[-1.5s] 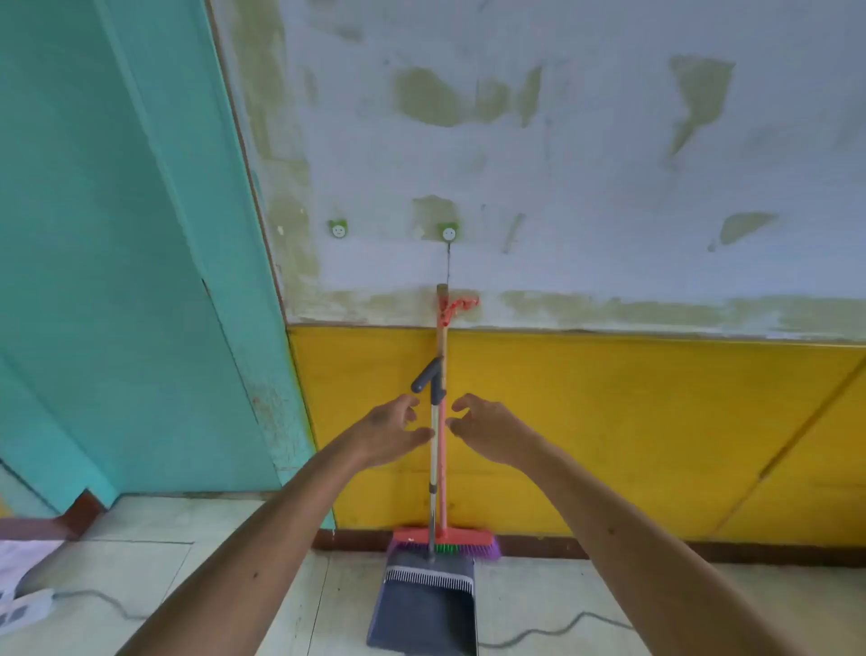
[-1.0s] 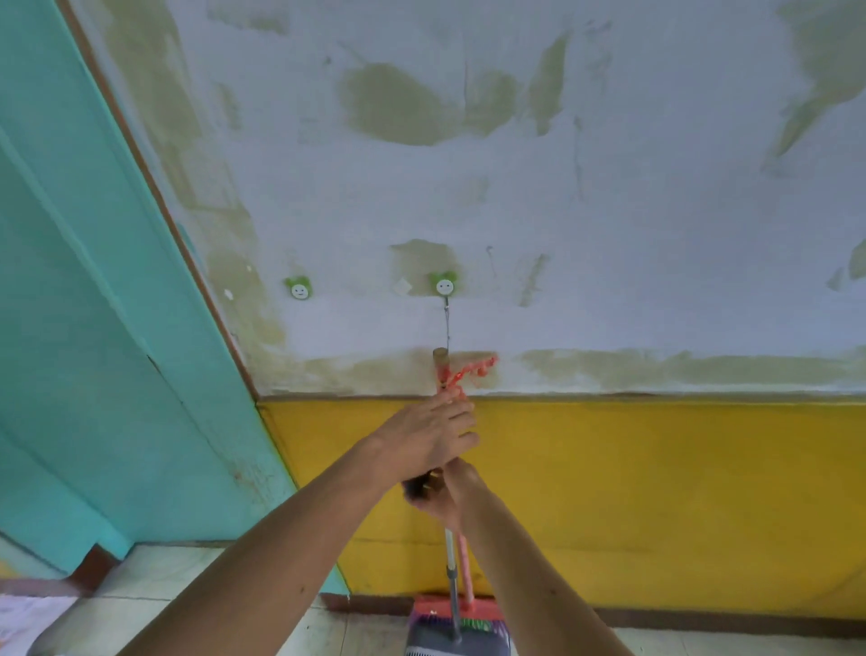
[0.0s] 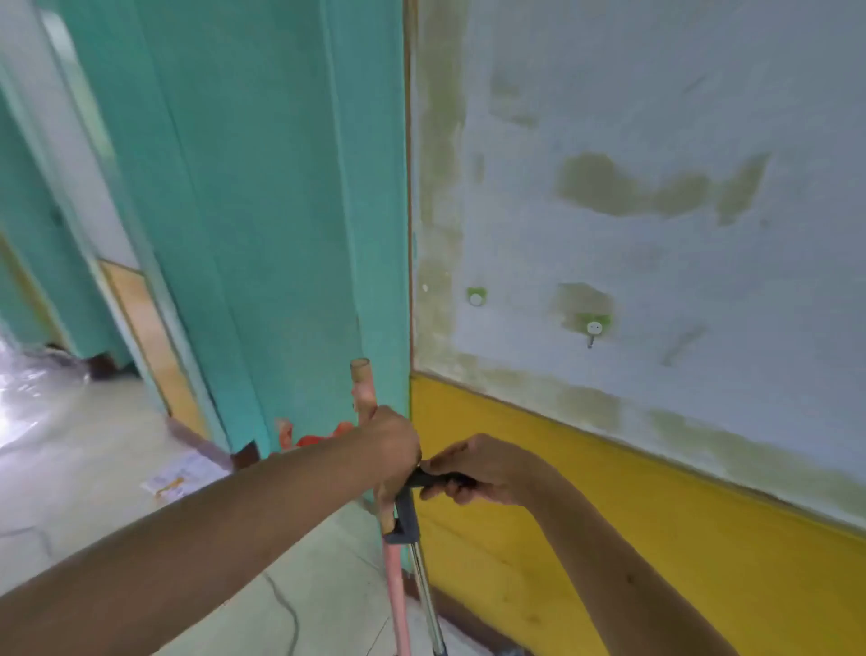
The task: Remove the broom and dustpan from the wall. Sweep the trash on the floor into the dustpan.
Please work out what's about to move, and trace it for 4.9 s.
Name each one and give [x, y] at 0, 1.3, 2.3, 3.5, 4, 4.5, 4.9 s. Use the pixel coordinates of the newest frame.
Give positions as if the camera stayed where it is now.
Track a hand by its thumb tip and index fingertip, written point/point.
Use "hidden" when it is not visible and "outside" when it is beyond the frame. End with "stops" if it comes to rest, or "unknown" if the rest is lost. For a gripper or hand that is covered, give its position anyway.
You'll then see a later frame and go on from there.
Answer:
gray long-handled dustpan: [425, 595] outside hidden hidden hidden hidden hidden

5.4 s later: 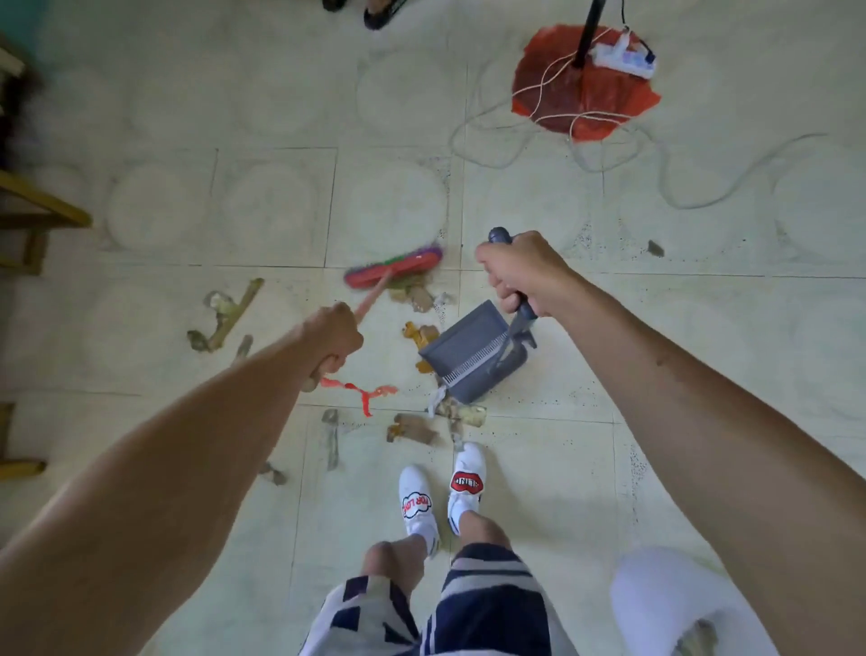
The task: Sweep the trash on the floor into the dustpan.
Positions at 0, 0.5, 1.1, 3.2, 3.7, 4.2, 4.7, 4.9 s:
red broom with wooden handle: [372, 298] [341, 350] [15, 447] [58, 614] outside outside [42, 538] [55, 470]
gray long-handled dustpan: [475, 353] [436, 427] [144, 587] outside outside outside outside [157, 655]
pile of tape and cardboard scraps: [417, 338] [400, 350] [308, 413] [308, 413] [308, 413] [308, 436] [286, 425] [296, 408]
left hand: [344, 340]/[342, 346] [311, 398]/[313, 405] [25, 482]/[9, 502] [14, 630]/[56, 606] unknown
right hand: [481, 263]/[488, 265] [436, 333]/[442, 344] [109, 450]/[91, 460] [130, 566]/[126, 583] [162, 590]/[154, 599] [175, 564]/[165, 581] [168, 547]/[158, 555] [196, 526]/[179, 538]

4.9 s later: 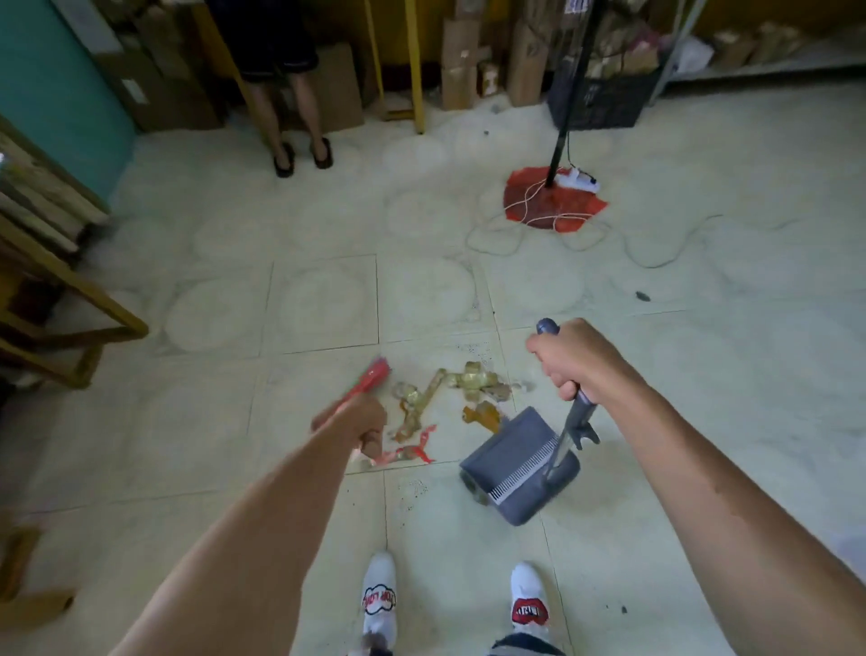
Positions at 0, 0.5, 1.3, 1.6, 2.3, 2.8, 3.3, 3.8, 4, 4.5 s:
red broom with wooden handle: [355, 395] [327, 419] [411, 372] [478, 372] [464, 452] [457, 485] [436, 454] [360, 504] [413, 539] [523, 610]
gray long-handled dustpan: [521, 467] [464, 529] [453, 435] [455, 424] [534, 579] outside [572, 602] [586, 598] [607, 576] [645, 592]
pile of tape and cardboard scraps: [449, 399] [438, 426] [450, 412] [449, 412] [459, 455] [481, 517] [480, 487] [496, 502] [515, 496] [641, 545]
left hand: [371, 423]/[379, 427] [310, 412]/[304, 419] [358, 368]/[366, 366] [421, 374]/[441, 369] [402, 417]/[418, 420] [374, 471]/[391, 466] [409, 494]/[406, 488] [323, 598]/[326, 581] [424, 599]/[419, 600] outside
right hand: [540, 354]/[544, 350] [540, 404]/[542, 408] [561, 400]/[573, 412] [538, 384]/[543, 396] [659, 524]/[683, 540] [682, 586]/[709, 615] [605, 548]/[627, 570] [628, 522]/[652, 532] [641, 497]/[668, 508] [638, 494]/[663, 509]

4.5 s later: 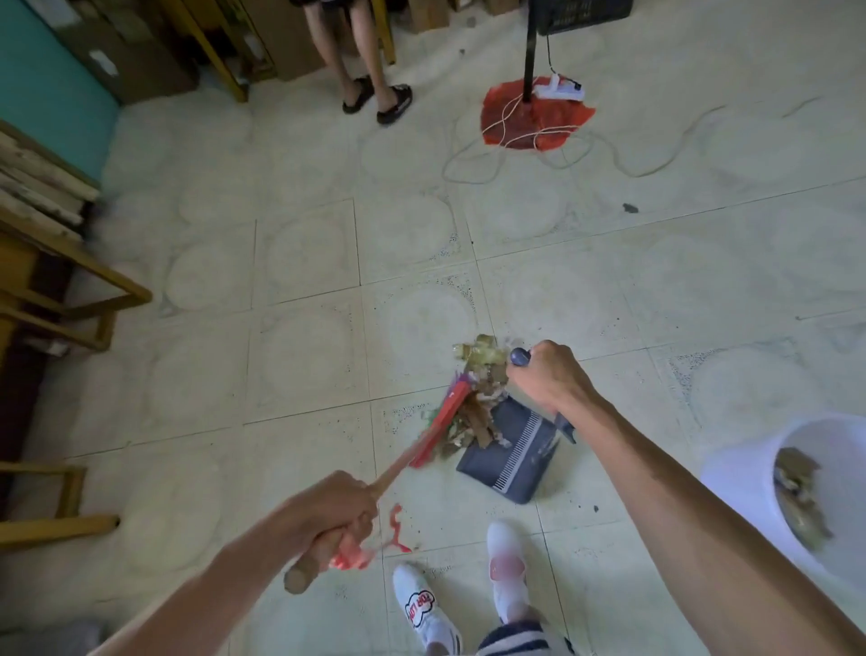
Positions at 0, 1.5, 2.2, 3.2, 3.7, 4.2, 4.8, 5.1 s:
red broom with wooden handle: [395, 471] [424, 432] [370, 470] [386, 446] [455, 482] [446, 419] [491, 417] [476, 485]
gray long-handled dustpan: [511, 452] [525, 466] [502, 457] [523, 481] [538, 496] [558, 498] [602, 496] [596, 509]
pile of tape and cardboard scraps: [475, 399] [482, 440] [449, 438] [499, 439] [530, 453] [558, 449] [558, 449] [577, 471]
left hand: [371, 518]/[375, 518] [358, 471]/[351, 495] [387, 531]/[368, 504] [331, 505]/[358, 455] [420, 529]/[441, 510] [408, 461]/[436, 433] [444, 441]/[452, 437] [426, 499]/[428, 506]
right hand: [516, 370]/[530, 377] [562, 386]/[566, 400] [516, 401]/[534, 415] [570, 408]/[579, 423] [593, 429]/[611, 444] [651, 452]/[681, 474] [654, 431]/[681, 454] [641, 433]/[664, 459]

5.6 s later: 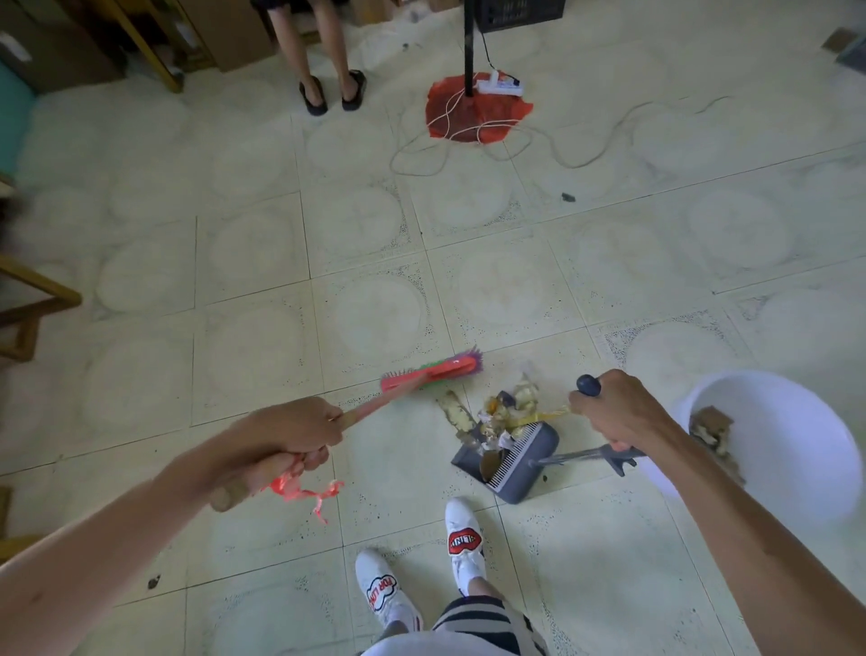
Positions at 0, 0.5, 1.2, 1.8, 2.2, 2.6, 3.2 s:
red broom with wooden handle: [372, 406] [412, 418] [430, 413] [473, 414] [425, 479] [474, 420] [517, 386]
gray long-handled dustpan: [510, 459] [548, 489] [548, 489] [563, 482] [560, 504] [556, 498] [585, 466]
pile of tape and cardboard scraps: [497, 419] [533, 444] [540, 443] [548, 442] [547, 467] [547, 461] [568, 433]
left hand: [331, 436]/[333, 443] [384, 454]/[390, 459] [394, 436]/[405, 442] [425, 445]/[434, 438] [374, 498]/[390, 488] [435, 450]/[449, 437] [445, 408]/[477, 385]
right hand: [581, 401]/[598, 414] [622, 440]/[654, 453] [638, 437]/[663, 452] [634, 443]/[661, 459] [624, 443]/[650, 460] [628, 444]/[655, 463] [658, 465]/[680, 482]

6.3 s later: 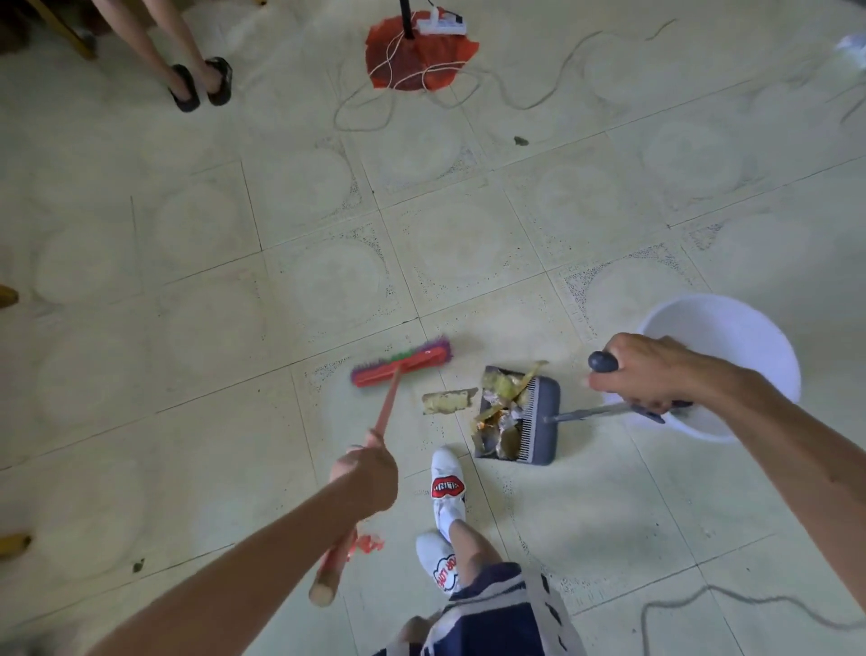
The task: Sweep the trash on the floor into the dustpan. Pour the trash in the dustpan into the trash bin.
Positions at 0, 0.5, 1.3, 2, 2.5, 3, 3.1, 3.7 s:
red broom with wooden handle: [384, 417] [449, 472] [418, 425] [505, 401] [483, 322] [625, 253] [694, 267] [656, 421]
gray long-handled dustpan: [522, 418] [549, 426] [569, 418] [563, 418] [525, 350] [655, 314] [725, 345] outside
pile of tape and cardboard scraps: [499, 410] [530, 424] [548, 410] [548, 409] [512, 337] [645, 271] [711, 289] outside
left hand: [375, 470]/[353, 446] [420, 499]/[433, 488] [379, 473]/[397, 444] [482, 431]/[482, 435] [470, 327]/[453, 328] [540, 269]/[532, 269] [567, 291]/[560, 295] [571, 423]/[627, 413]
right hand: [586, 378]/[624, 388] [593, 359]/[620, 354] [618, 372]/[649, 374] [619, 354]/[663, 364] [674, 241]/[718, 278] outside outside outside

